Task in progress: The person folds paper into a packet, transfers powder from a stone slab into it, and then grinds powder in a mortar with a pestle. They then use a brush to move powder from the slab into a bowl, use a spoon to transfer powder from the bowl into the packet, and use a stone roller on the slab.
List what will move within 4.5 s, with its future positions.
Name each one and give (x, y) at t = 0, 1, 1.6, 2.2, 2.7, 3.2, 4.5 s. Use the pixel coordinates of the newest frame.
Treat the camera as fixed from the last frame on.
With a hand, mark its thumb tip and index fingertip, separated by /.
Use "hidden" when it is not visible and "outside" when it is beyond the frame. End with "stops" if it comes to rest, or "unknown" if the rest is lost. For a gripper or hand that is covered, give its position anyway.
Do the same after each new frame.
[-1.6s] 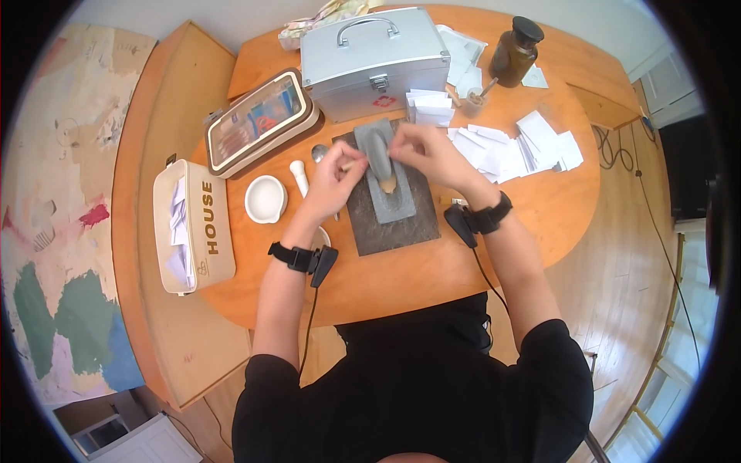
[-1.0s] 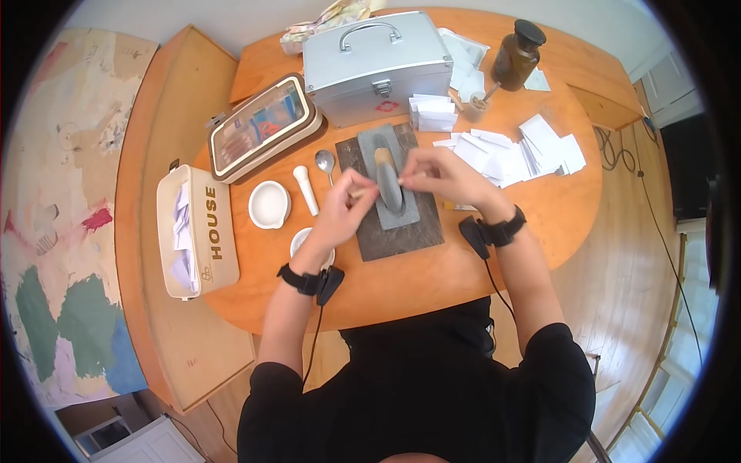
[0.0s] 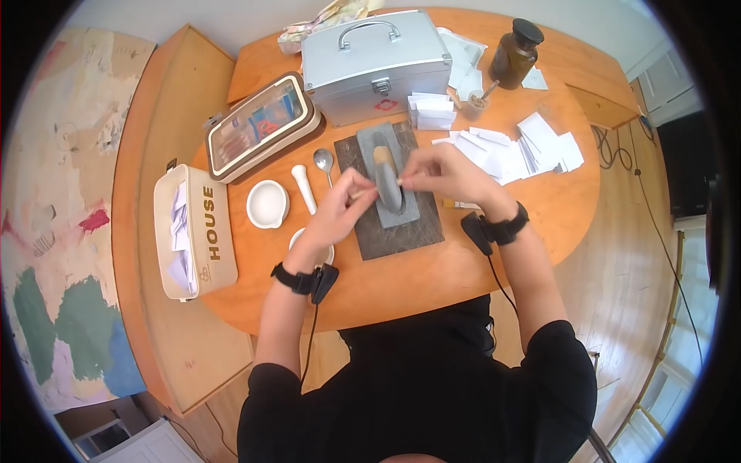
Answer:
grey stone roller wheel with wooden axle: (389, 186) (371, 176) (376, 185) (378, 187) (379, 190) (378, 188) (355, 171)
small wooden-handled brush: (461, 204) (467, 212) (467, 206) (415, 169) (391, 138) (397, 133) (414, 155)
left hand: (373, 189)/(368, 186) (352, 179)/(361, 192) (361, 191)/(366, 200) (364, 193)/(369, 200) (364, 196)/(371, 202) (361, 193)/(367, 201) (338, 176)/(351, 167)
right hand: (407, 182)/(410, 181) (480, 218)/(484, 210) (475, 239)/(464, 206) (427, 149)/(420, 154) (397, 125)/(393, 130) (402, 128)/(399, 127) (426, 156)/(414, 154)

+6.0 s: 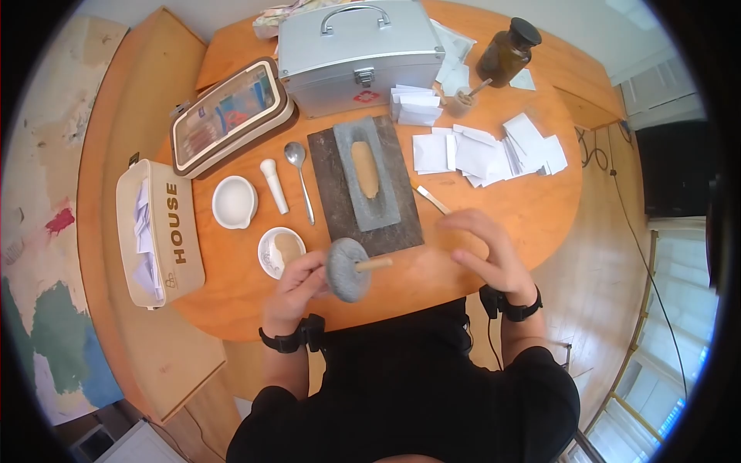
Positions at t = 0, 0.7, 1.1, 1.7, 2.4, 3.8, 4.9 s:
grey stone roller wheel with wooden axle: (347, 270) (443, 259) (452, 186) (422, 171) (434, 172) (423, 175) (423, 175)
small wooden-handled brush: (435, 201) (435, 201) (435, 201) (435, 201) (435, 201) (444, 221) (376, 112)
left hand: (326, 269)/(341, 263) (433, 263)/(434, 272) (386, 293)/(387, 295) (340, 280)/(339, 282) (263, 258)/(258, 261) (261, 251)/(258, 257) (272, 262)/(267, 265)
right hand: (454, 255)/(446, 225) (466, 255)/(462, 251) (471, 188)/(463, 188) (443, 173)/(439, 166) (453, 175)/(447, 164) (453, 223)/(456, 219) (338, 167)/(377, 146)

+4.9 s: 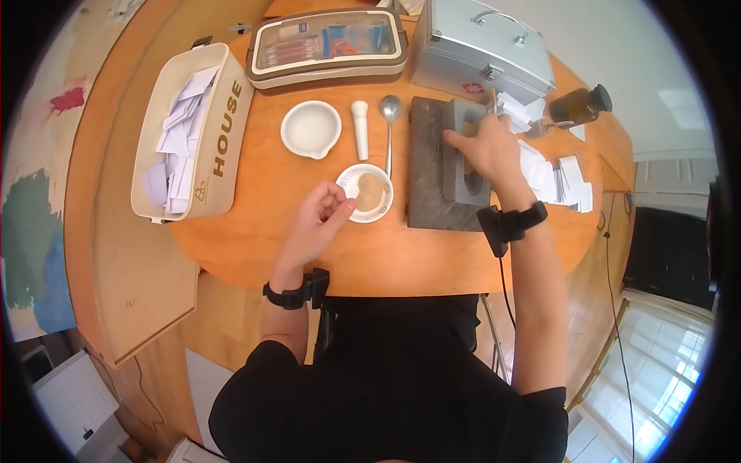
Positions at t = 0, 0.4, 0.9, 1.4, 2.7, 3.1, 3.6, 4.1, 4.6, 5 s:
small wooden-handled brush: (494, 106) (473, 102) (275, 154) (401, 165) (343, 197) (359, 184) (372, 179) (380, 182) (385, 186) (387, 177)
grey grooved stone grinding slab: (469, 153) (459, 157) (319, 208) (292, 211) (301, 208) (301, 212) (309, 211) (314, 208) (316, 208) (309, 209)
left hand: (353, 203)/(344, 205) (356, 222)/(351, 214) (359, 230)/(346, 181) (330, 234)/(302, 179) (339, 227)/(314, 175) (341, 228)/(312, 176) (348, 228)/(323, 176) (351, 226)/(327, 174) (353, 226)/(329, 174) (347, 226)/(321, 174)
right hand: (449, 137)/(482, 134) (443, 144)/(467, 131) (315, 250)/(305, 180) (418, 168)/(406, 148) (364, 191)/(357, 187) (375, 177)/(366, 176) (389, 174)/(381, 175) (396, 176)/(387, 176) (404, 178)/(395, 177) (403, 173)/(393, 173)

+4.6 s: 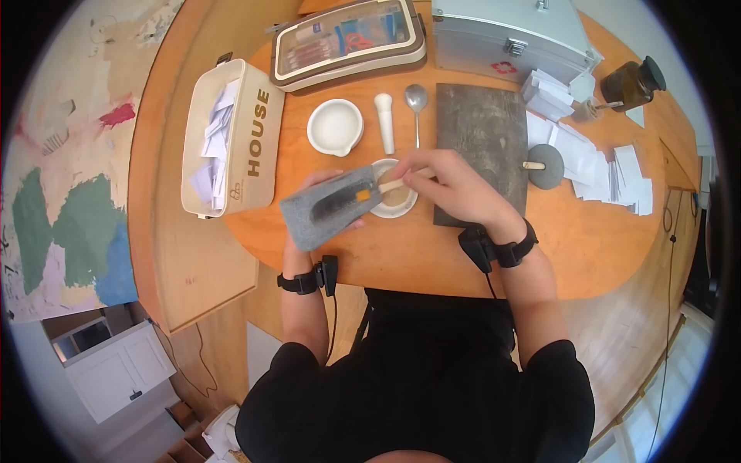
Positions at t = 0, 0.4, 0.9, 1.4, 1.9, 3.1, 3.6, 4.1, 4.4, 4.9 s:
small wooden-handled brush: (395, 184) (397, 175) (372, 190) (401, 173) (385, 171) (382, 184) (376, 183) (389, 176) (388, 180) (354, 191)
right hand: (408, 177)/(402, 175) (407, 172)/(399, 171) (395, 178)/(386, 179) (412, 167)/(407, 166) (409, 166)/(398, 167) (392, 182)/(384, 182) (388, 184)/(382, 186) (394, 171)/(390, 178) (400, 173)/(393, 180) (379, 179)/(365, 186)

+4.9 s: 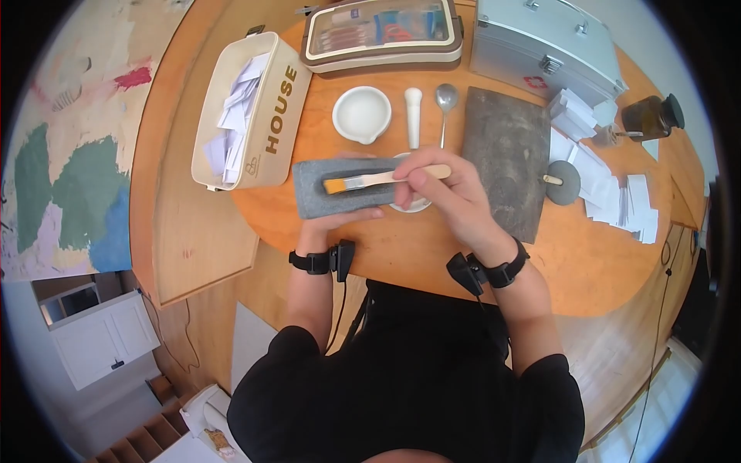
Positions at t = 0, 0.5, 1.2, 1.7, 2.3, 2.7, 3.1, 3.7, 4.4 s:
small wooden-handled brush: (387, 178) (400, 179) (409, 181) (400, 174) (398, 185) (416, 170) (419, 168) (390, 183) (422, 175)
right hand: (414, 170)/(398, 175) (418, 167)/(405, 173) (418, 177)/(412, 178) (412, 174)/(408, 172) (407, 186)/(414, 178) (420, 174)/(427, 167) (414, 178)/(424, 170) (401, 191)/(409, 184) (429, 176)/(435, 170)

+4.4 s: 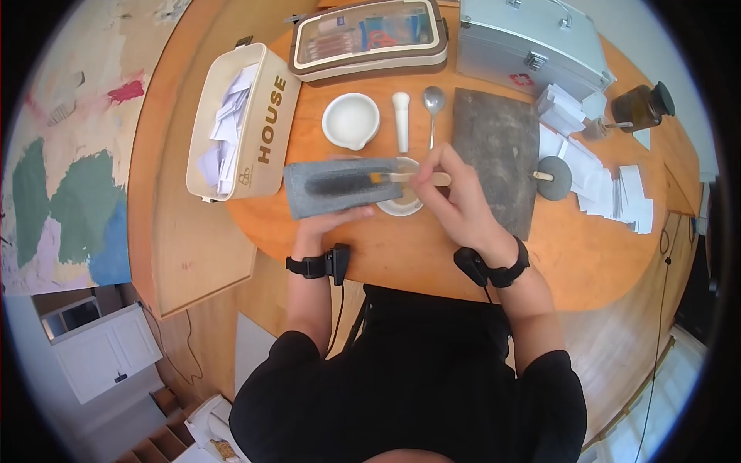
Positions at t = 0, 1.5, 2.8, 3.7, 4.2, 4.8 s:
small wooden-handled brush: (410, 178) (420, 139) hidden (545, 180) (552, 186) (560, 192)
grey grooved stone grinding slab: (344, 186) (345, 196) (501, 150) (506, 148) (521, 154) (520, 138)
left hand: (375, 212)/(358, 163) (374, 230)/(365, 165) (476, 219)/(476, 172) (491, 212)/(477, 156) (490, 221)/(483, 168) (464, 232)/(441, 230)
right hand: (417, 179)/(422, 173) (446, 195)/(432, 165) (480, 131)/(519, 133) (498, 222)/(534, 178) (512, 234)/(543, 186) (524, 243)/(549, 213)

